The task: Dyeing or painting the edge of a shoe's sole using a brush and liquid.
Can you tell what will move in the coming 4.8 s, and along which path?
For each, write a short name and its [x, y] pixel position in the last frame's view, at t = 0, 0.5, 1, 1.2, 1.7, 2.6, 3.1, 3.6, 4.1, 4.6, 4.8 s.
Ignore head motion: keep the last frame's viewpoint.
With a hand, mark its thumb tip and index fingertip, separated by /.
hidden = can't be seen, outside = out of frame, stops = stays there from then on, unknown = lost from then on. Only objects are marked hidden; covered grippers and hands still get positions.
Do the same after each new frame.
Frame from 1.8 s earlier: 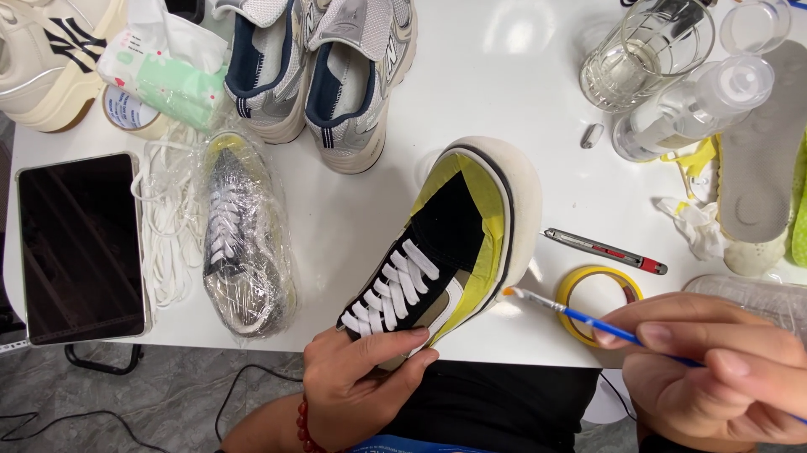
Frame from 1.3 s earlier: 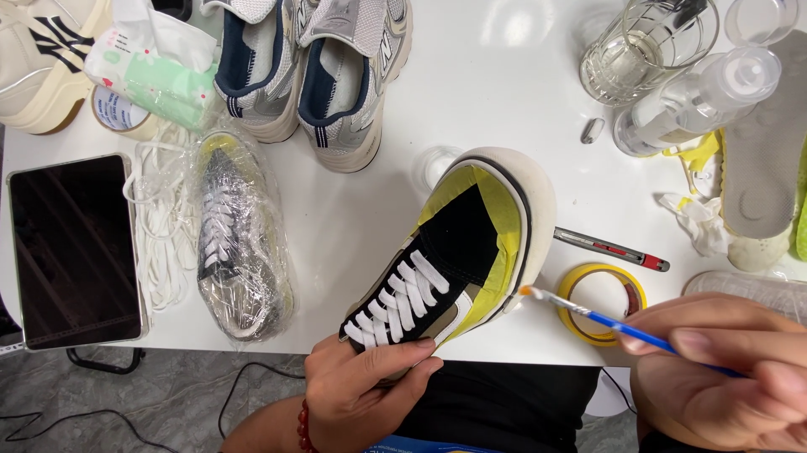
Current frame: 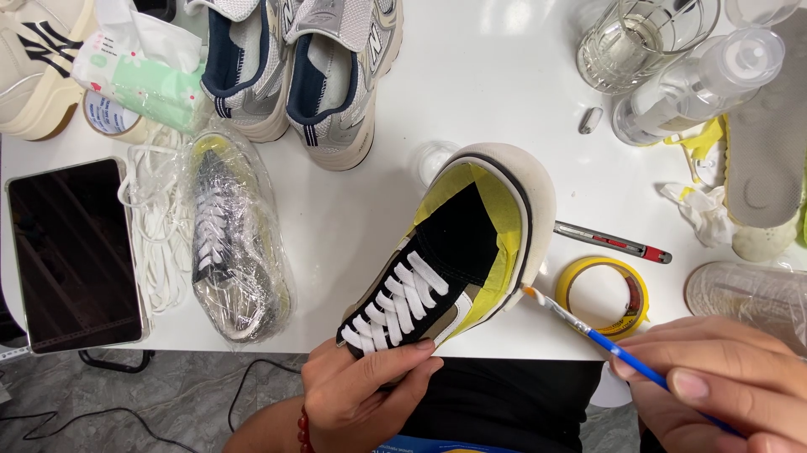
black sneaker with yellow masking tape: [450, 264] [445, 260] [455, 279] [458, 287] [456, 286] [440, 270] [436, 264] [435, 248] [446, 261] [456, 267] [455, 267]
blue paintbrush: [634, 362] [603, 373] [663, 356] [681, 337] [671, 354] [649, 319] [615, 355] [630, 302] [641, 283] [646, 322] [634, 339]
left hand: [435, 356]/[425, 340] [435, 355]/[422, 337] [436, 370]/[428, 352] [436, 376]/[432, 357] [436, 373]/[432, 356] [420, 363]/[406, 347] [426, 362]/[413, 342] [420, 352]/[410, 325] [432, 369]/[425, 344] [439, 382]/[438, 359] [442, 382]/[441, 360]
right hand: [705, 405]/[652, 363] [624, 393]/[609, 371] [766, 420]/[718, 355] outside/[803, 337] outside/[761, 362] [779, 399]/[754, 323] [723, 419]/[651, 370] [718, 335]/[739, 302] [724, 281]/[710, 276] [741, 361]/[725, 302] [746, 384]/[682, 337]

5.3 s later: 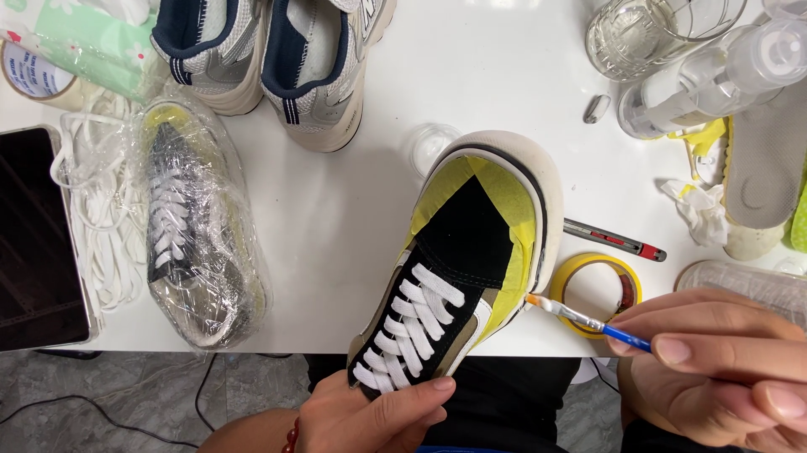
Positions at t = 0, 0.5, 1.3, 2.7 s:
black sneaker with yellow masking tape: [456, 267] [461, 271] [468, 280] [464, 287]
blue paintbrush: [649, 346] [665, 339] [687, 338] [683, 320]
left hand: [432, 390]/[440, 377] [435, 401]/[444, 382] [435, 408]/[452, 388] [429, 402]/[450, 389]
right hand: [762, 417]/[680, 352] [787, 402]/[719, 347] outside/[739, 341] outside

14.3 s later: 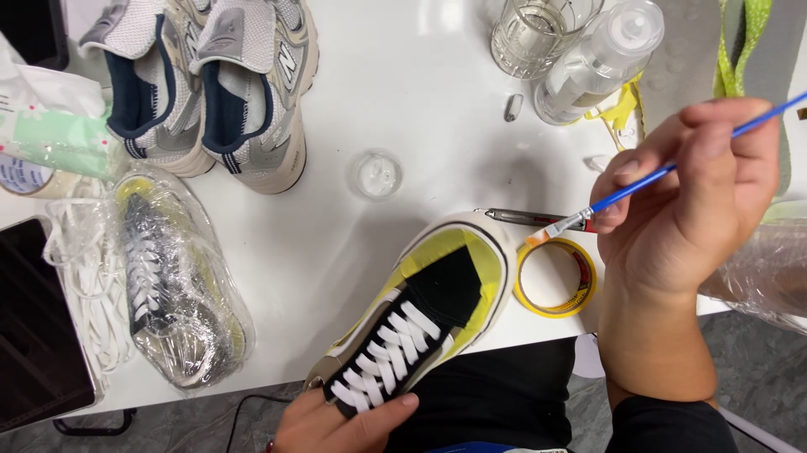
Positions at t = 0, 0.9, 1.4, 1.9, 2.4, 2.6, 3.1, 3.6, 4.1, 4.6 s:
black sneaker with yellow masking tape: [422, 315] [376, 274] [379, 268] [379, 271] [378, 270] [375, 271] [377, 270] [373, 266] [278, 273] [284, 271]
blue paintbrush: [659, 172] [570, 314] [557, 335] [530, 344] [517, 358] [533, 354] [527, 355] [550, 320] [474, 211] [417, 187]
left hand: [386, 407]/[410, 393] [370, 382]/[367, 370] [368, 384]/[366, 374] [364, 387]/[368, 378] [368, 387]/[367, 378] [365, 384]/[363, 375] [364, 383]/[365, 376] [366, 381]/[367, 370] [300, 377]/[289, 371] [294, 375]/[284, 372]
right hand: [711, 124]/[682, 143] [629, 349]/[626, 296] [600, 370]/[600, 328] [578, 404]/[603, 351] [542, 394]/[567, 367] [530, 367]/[542, 346] [519, 357]/[538, 357] [604, 359]/[594, 310] [453, 205]/[448, 194] [402, 188]/[394, 179]

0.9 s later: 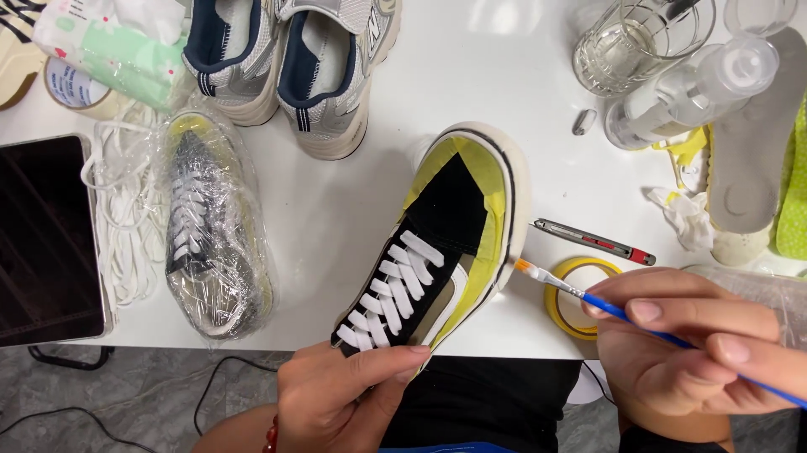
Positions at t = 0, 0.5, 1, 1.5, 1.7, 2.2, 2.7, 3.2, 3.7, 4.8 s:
black sneaker with yellow masking tape: [439, 249] [444, 243] [443, 246] [444, 245] [443, 245] [443, 245] [439, 240] [326, 229] [332, 228] [373, 269]
blue paintbrush: [649, 327] [631, 347] [599, 350] [582, 362] [597, 361] [585, 360] [621, 330] [558, 203] [486, 167] [555, 390]
left hand: [413, 357]/[418, 346] [412, 359]/[419, 349] [407, 362]/[421, 354] [413, 363]/[421, 353] [412, 359]/[420, 350] [410, 358]/[419, 351] [412, 357]/[421, 346] [332, 339]/[323, 332] [325, 336]/[318, 331] [315, 343]/[312, 339]
right hand: [720, 375]/[719, 319] [681, 390]/[682, 348] [652, 420]/[685, 371] [610, 403]/[640, 381] [595, 373]/[606, 355] [574, 361]/[599, 364] [685, 380]/[672, 328] [537, 192]/[531, 180] [469, 166]/[463, 155] [559, 401]/[595, 395]

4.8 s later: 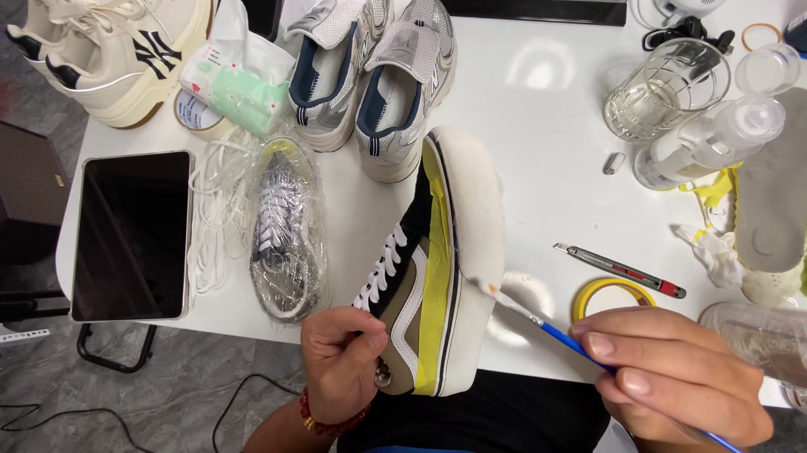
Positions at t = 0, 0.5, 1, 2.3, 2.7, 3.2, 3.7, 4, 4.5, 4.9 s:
black sneaker with yellow masking tape: [431, 274] [433, 278] [435, 279] [434, 279] [441, 281] [443, 288] [455, 302] [453, 315] [453, 308] [462, 301]
blue paintbrush: [599, 360] [599, 343] [582, 358] [620, 347] [679, 356] [697, 312] [723, 304] [772, 270] [712, 273] [694, 351]
left hand: [377, 335]/[376, 329] [375, 337]/[375, 331] [377, 337]/[376, 333] [372, 344]/[369, 338] [375, 345]/[373, 341] [378, 347]/[376, 342] [389, 361]/[389, 361] [386, 371]/[383, 377] [392, 368]/[389, 370] [400, 365]/[396, 371]
right hand: [602, 371]/[633, 360] [605, 351]/[636, 356] [573, 367]/[602, 371] [622, 337]/[655, 349] [658, 343]/[664, 329] [666, 312]/[673, 304] [697, 290]/[705, 277] [763, 257]/[757, 251] [696, 273]/[697, 262] [653, 338]/[664, 324]

